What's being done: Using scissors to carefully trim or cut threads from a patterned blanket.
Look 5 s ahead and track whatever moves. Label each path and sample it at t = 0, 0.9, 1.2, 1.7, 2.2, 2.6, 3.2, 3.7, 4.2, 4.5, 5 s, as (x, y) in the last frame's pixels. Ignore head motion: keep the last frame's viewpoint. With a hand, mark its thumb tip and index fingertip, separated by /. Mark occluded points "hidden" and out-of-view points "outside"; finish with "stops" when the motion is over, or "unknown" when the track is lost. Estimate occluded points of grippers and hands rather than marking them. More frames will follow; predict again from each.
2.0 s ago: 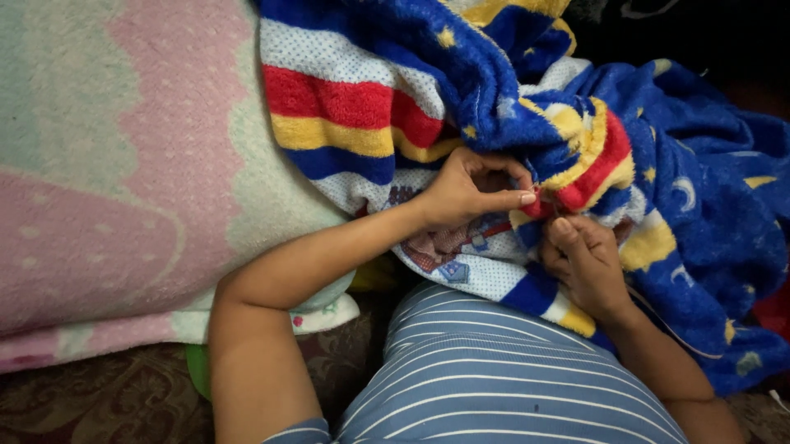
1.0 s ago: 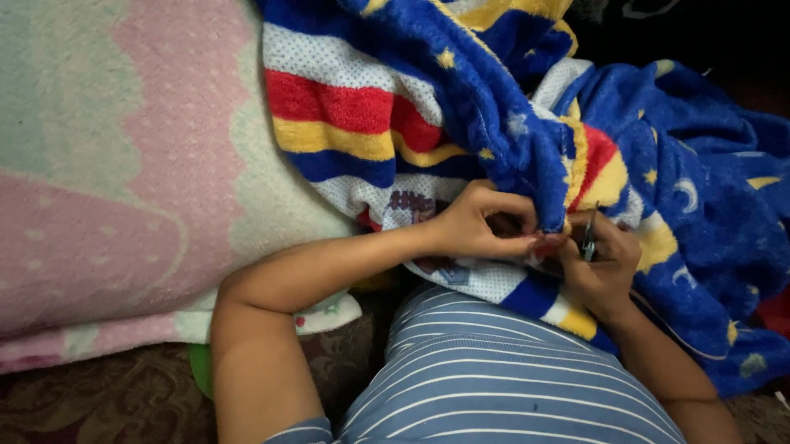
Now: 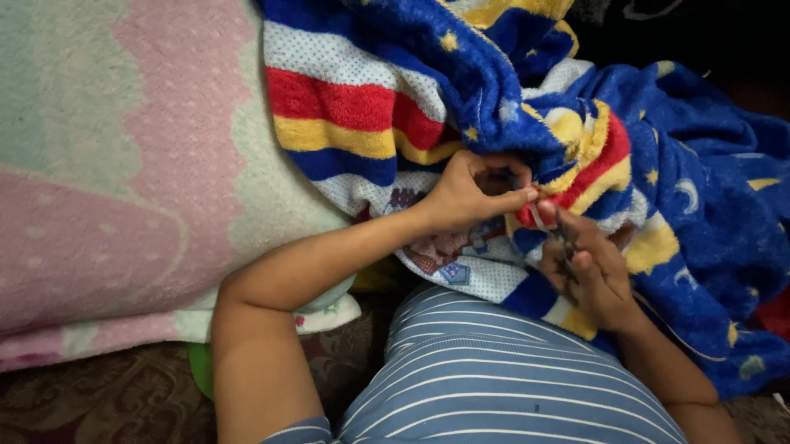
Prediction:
right hand: (583, 247)/(553, 203) (585, 224)/(555, 189) (582, 226)/(556, 192) (575, 227)/(555, 193) (566, 224)/(554, 196) (567, 225)/(555, 196) (578, 241)/(552, 206) (573, 234)/(551, 200) (570, 233)/(552, 202) stops

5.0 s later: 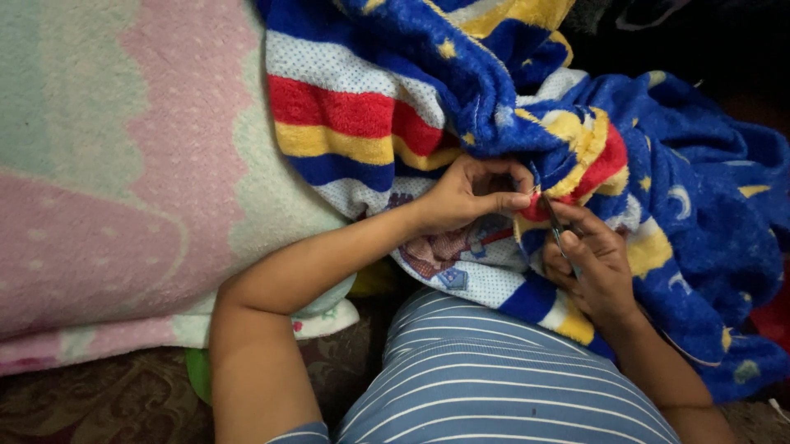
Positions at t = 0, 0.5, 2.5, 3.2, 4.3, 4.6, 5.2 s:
right hand: (566, 234)/(551, 204) (561, 230)/(551, 203) outside (566, 216)/(531, 227) (574, 231)/(538, 253) (572, 230)/(539, 248) (560, 229)/(537, 245)

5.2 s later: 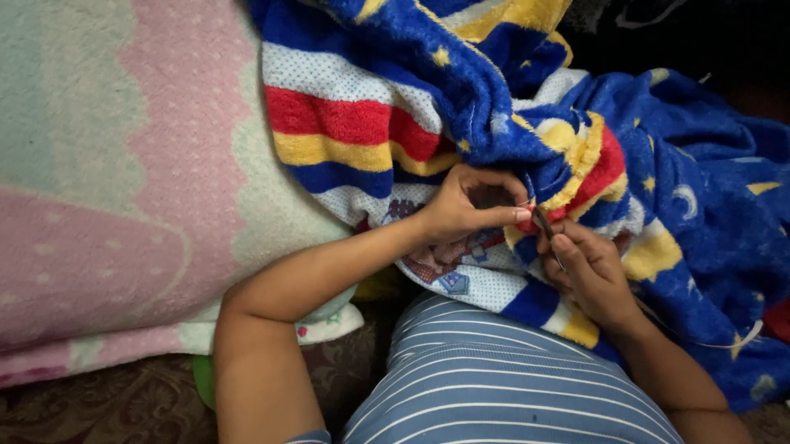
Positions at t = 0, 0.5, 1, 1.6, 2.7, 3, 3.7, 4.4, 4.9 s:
left hand: (531, 216)/(529, 207) (529, 216)/(526, 206) (526, 216)/(523, 208) (523, 218)/(523, 208) (528, 220)/(523, 208) (525, 212)/(521, 197) (525, 206)/(524, 191) (526, 206)/(530, 199) (530, 209)/(533, 207)
right hand: (559, 235)/(537, 252) (559, 232)/(537, 252) (566, 238)/(542, 258) (560, 237)/(536, 254) (554, 235)/(533, 254) (554, 234)/(535, 259) (566, 244)/(547, 201) (569, 240)/(552, 207) (563, 238)/(552, 211)

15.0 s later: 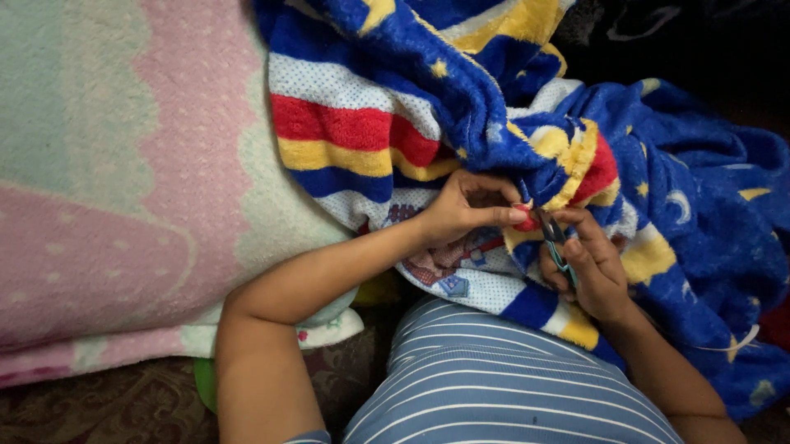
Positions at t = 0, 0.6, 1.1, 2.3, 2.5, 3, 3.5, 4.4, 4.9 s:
small teal-handled thread scissors: (554, 244) (555, 246) (552, 243) (551, 239) (571, 248) (569, 250) (580, 248) (544, 247) (553, 248)
left hand: (528, 218)/(526, 207) (527, 216)/(526, 204) (526, 217)/(525, 203) (523, 228)/(524, 212) (523, 222)/(524, 210) (535, 247)/(519, 236) (533, 234)/(522, 235) (524, 213)/(518, 209) (523, 211)/(519, 207)
right hand: (574, 240)/(552, 215) (574, 242)/(552, 217) (567, 241)/(545, 218) (562, 239)/(551, 222) (568, 247)/(558, 218) (544, 241)/(553, 240) (555, 234)/(569, 246) (560, 248)/(535, 217) (569, 242)/(548, 212)

